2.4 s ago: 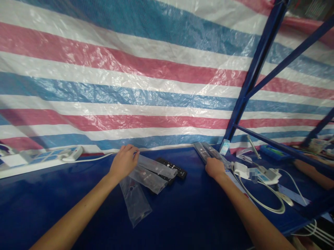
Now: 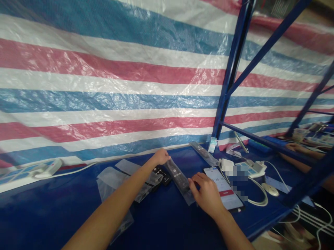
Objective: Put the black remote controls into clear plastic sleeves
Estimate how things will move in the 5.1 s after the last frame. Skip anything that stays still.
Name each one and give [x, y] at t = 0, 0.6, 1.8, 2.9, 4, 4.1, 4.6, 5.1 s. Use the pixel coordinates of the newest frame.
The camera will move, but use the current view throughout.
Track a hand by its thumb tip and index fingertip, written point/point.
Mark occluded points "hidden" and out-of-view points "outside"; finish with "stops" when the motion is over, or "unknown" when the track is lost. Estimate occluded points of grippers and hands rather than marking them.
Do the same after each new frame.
black remote control: [178, 178] [180, 173] [180, 173] [171, 166] stops
clear plastic sleeve: [178, 178] [179, 171] [145, 147] [150, 166] stops
black remote control: [205, 155] [205, 155] [205, 155] [191, 164] [190, 166] [191, 166] [195, 168] [192, 167]
clear plastic sleeve: [205, 155] [205, 155] [205, 155] [191, 164] [189, 164] [190, 163] [192, 160] [185, 146]
left hand: [172, 157]/[169, 156] [167, 144]/[169, 146] [126, 128]/[122, 136] [162, 155]/[162, 157] [179, 144]/[181, 143] [178, 141]/[182, 140] [184, 132]/[186, 131] [176, 114]/[177, 117]
right hand: [191, 178]/[192, 187] [191, 174]/[194, 184] [184, 181]/[188, 181] [192, 169]/[196, 168] [197, 175]/[197, 180] [198, 174]/[198, 179] [204, 181]/[201, 175] [195, 182]/[198, 178]

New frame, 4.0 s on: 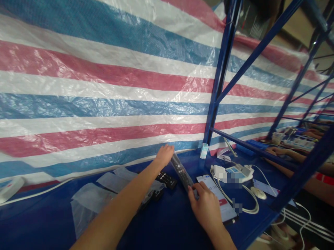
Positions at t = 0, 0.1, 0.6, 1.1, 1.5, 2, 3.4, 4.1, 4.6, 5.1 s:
black remote control: [183, 175] [184, 175] [190, 181] [186, 178] [179, 172] [176, 170] [223, 215] [219, 240] [205, 220] [196, 205]
clear plastic sleeve: [182, 173] [183, 173] [187, 172] [179, 158] [145, 139] [154, 170] [184, 178] [184, 179] [187, 184] [190, 187]
left hand: [171, 153]/[173, 151] [170, 150]/[174, 148] [176, 141]/[178, 140] [168, 123]/[168, 126] [116, 129]/[116, 135] [134, 159]/[136, 159] [187, 198]/[190, 200] [188, 198]/[191, 203] [198, 215]/[204, 217] [196, 216]/[202, 219]
right hand: [191, 186]/[191, 191] [192, 186]/[191, 190] [198, 193]/[195, 186] [188, 195]/[192, 189] [186, 182]/[191, 178] [183, 178]/[188, 173] [232, 239]/[240, 246] outside [213, 237]/[216, 237] [212, 230]/[217, 234]

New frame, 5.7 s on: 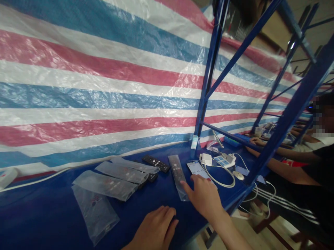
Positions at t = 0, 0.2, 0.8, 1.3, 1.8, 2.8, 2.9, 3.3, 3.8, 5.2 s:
black remote control: [156, 164] [156, 164] [156, 164] [156, 164] [159, 165] [193, 206] [191, 205] [185, 205] [181, 198] [172, 168]
clear plastic sleeve: [135, 165] [135, 165] [135, 165] [135, 165] [133, 163] [162, 165] [161, 165] [160, 162] [164, 170] [171, 167]
black remote control: [178, 177] [177, 172] [181, 151] [184, 147] [189, 151] stops
clear plastic sleeve: [178, 177] [177, 172] [181, 151] [184, 147] [189, 151] stops
right hand: [185, 181]/[191, 183] [174, 182]/[181, 179] [183, 157]/[187, 153] [175, 158]/[181, 154] [167, 174]/[172, 169] [207, 228]/[208, 222] [205, 227]/[206, 222] [197, 224]/[200, 221] [186, 211]/[189, 209] [171, 172]/[175, 168]

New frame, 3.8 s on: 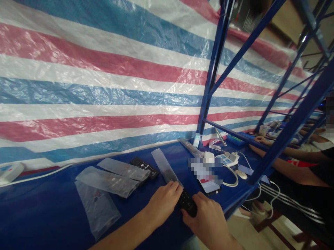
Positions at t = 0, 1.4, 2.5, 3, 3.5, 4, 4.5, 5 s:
black remote control: [182, 196] [174, 166] [185, 151] stops
clear plastic sleeve: [165, 167] [173, 165] [185, 151] stops
black remote control: [145, 168] [145, 168] [144, 168] [181, 178] [187, 208] [175, 198] [165, 178] [162, 178]
clear plastic sleeve: [124, 169] [124, 169] [122, 168] [162, 168] [159, 164] [158, 168] [162, 173] [163, 179]
left hand: [174, 193]/[181, 192] [145, 172]/[143, 174] [135, 178]/[142, 178] [154, 187]/[159, 187] [157, 182]/[160, 186] [166, 188]/[170, 192] [172, 196]/[176, 199] [132, 192]/[135, 188]
right hand: [187, 209]/[191, 207] [172, 169]/[177, 165] [152, 176]/[159, 174] [187, 188]/[194, 191] [204, 231]/[204, 227] [180, 209]/[184, 209] [181, 192]/[181, 196] [167, 184]/[175, 184]

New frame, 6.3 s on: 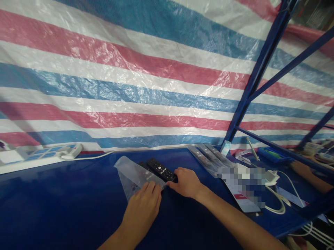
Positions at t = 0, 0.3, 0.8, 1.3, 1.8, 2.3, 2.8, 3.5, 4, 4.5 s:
black remote control: [162, 172] [175, 173] [213, 195] [211, 229] [189, 202] [177, 187] [176, 187] [190, 159] [195, 161] [195, 161]
clear plastic sleeve: [140, 174] [148, 174] [171, 172] [171, 173] [166, 174] [172, 180] [176, 188] [190, 159] [195, 161] [195, 161]
black remote control: [149, 176] [149, 176] [149, 176] [149, 176] [149, 176] [149, 176] [149, 176] [149, 176] [149, 176] [156, 176]
left hand: [155, 191]/[158, 194] [157, 194]/[165, 191] [171, 196]/[178, 196] [173, 196]/[177, 198] [178, 204]/[186, 203] [181, 208]/[187, 208] [181, 211]/[181, 207] [151, 212]/[148, 208] [139, 215]/[142, 214] [140, 209]/[145, 212]
right hand: [167, 182]/[175, 178] [183, 185]/[188, 181] [222, 213]/[230, 220] outside/[226, 245] [197, 224]/[201, 220] [193, 209]/[204, 215] [195, 202]/[197, 200] [193, 166]/[199, 166] [151, 187]/[164, 181] [162, 190]/[170, 183]

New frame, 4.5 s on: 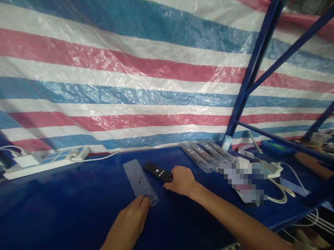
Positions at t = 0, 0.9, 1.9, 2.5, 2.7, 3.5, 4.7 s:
black remote control: [159, 173] [190, 205] [193, 207] [175, 201] [172, 195] [165, 177] [187, 156]
clear plastic sleeve: [140, 183] [147, 174] [149, 175] [160, 176] [163, 174] [164, 177] [187, 156]
left hand: [145, 203]/[150, 206] [159, 190]/[163, 189] [159, 195]/[166, 192] [165, 198]/[171, 199] [167, 198]/[172, 202] [180, 220]/[173, 228] [170, 204]/[169, 210]
right hand: [164, 185]/[172, 179] [203, 220]/[206, 214] [205, 223]/[207, 219] [185, 227]/[186, 207] [182, 218]/[188, 209] [162, 186]/[175, 181] [182, 190]/[184, 194]

